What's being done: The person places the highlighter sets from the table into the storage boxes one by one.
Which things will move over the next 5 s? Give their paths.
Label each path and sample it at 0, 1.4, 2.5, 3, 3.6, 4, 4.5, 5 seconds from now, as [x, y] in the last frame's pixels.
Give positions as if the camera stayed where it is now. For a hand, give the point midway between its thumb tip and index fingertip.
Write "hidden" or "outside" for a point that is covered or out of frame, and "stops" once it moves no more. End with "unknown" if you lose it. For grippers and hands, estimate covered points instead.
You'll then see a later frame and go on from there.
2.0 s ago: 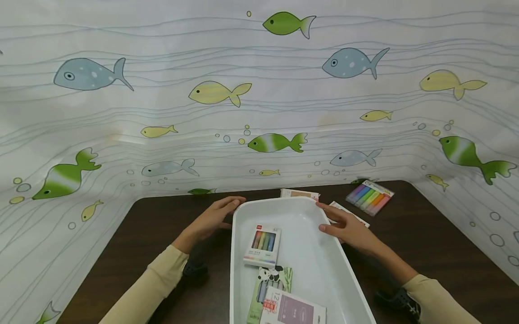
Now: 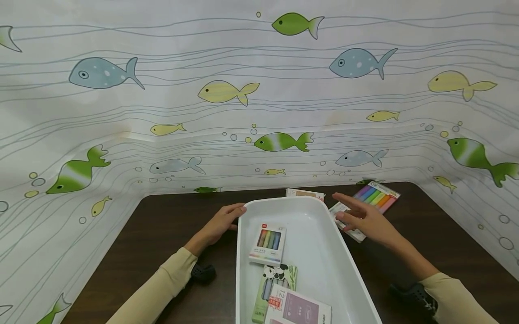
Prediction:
white box of pastel highlighters: [348, 221] [349, 221] [349, 222] [347, 218] [347, 218] [347, 219] [348, 210] [352, 200]
right hand: [335, 207] [351, 216] [354, 233] [352, 223] [349, 213] [350, 213] [355, 206] [362, 194]

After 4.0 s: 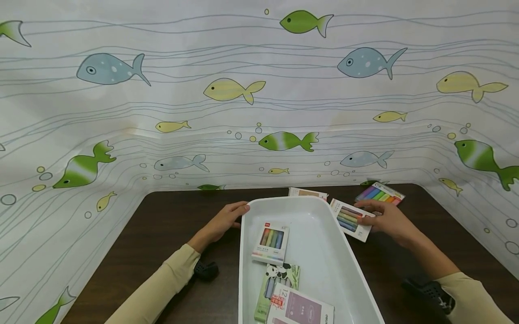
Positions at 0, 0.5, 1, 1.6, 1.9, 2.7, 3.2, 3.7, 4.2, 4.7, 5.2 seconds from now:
white box of pastel highlighters: [351, 220] [352, 211] [356, 200] [346, 201] [335, 206] [298, 237] [286, 253] [283, 261] [278, 265] stops
right hand: [354, 214] [359, 207] [367, 195] [356, 197] [344, 202] [302, 230] [287, 245] [281, 251] [281, 240] [295, 211] [312, 202]

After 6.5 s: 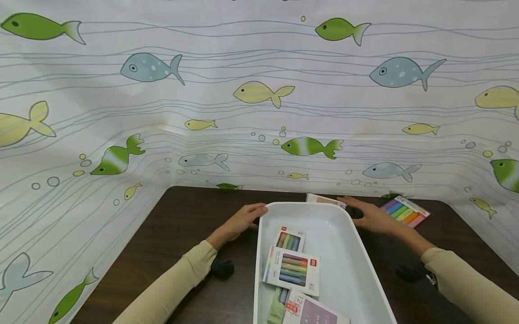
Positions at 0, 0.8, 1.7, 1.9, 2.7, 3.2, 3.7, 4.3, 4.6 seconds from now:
white and tan highlighter box: [326, 201] [325, 200] [331, 199] [334, 197] [338, 188] [327, 190] [316, 200] [299, 222] [297, 226]
right hand: [339, 211] [334, 213] [341, 205] [343, 202] [348, 193] [339, 195] [328, 204] [312, 225] [309, 229]

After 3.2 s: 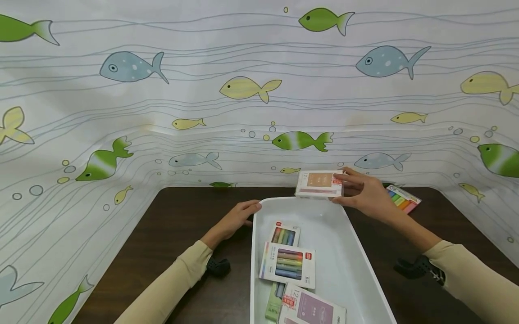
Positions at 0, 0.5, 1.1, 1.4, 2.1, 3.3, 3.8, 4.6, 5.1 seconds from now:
white and tan highlighter box: [319, 184] [308, 194] [293, 216] [291, 221] [289, 225] [291, 234] stops
right hand: [331, 188] [320, 198] [305, 219] [303, 223] [300, 225] [319, 214] [328, 209] [349, 204] [359, 205]

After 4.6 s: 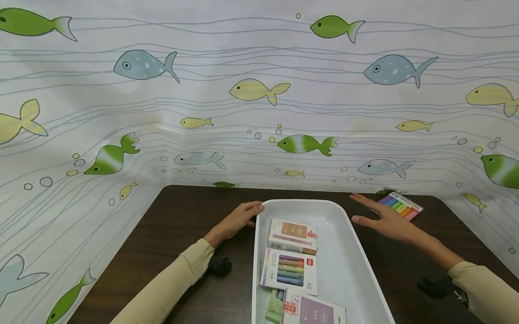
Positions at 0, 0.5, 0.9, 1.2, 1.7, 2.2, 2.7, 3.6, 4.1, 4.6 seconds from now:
clear pack of neon highlighters: [400, 207] [400, 207] [400, 207] [393, 210] [395, 210] [395, 211] [394, 209] [392, 204] [389, 189] [362, 191]
right hand: [352, 208] [361, 210] [373, 210] [385, 206] [398, 206] [401, 209] [400, 206] [407, 194] [408, 177] [379, 178]

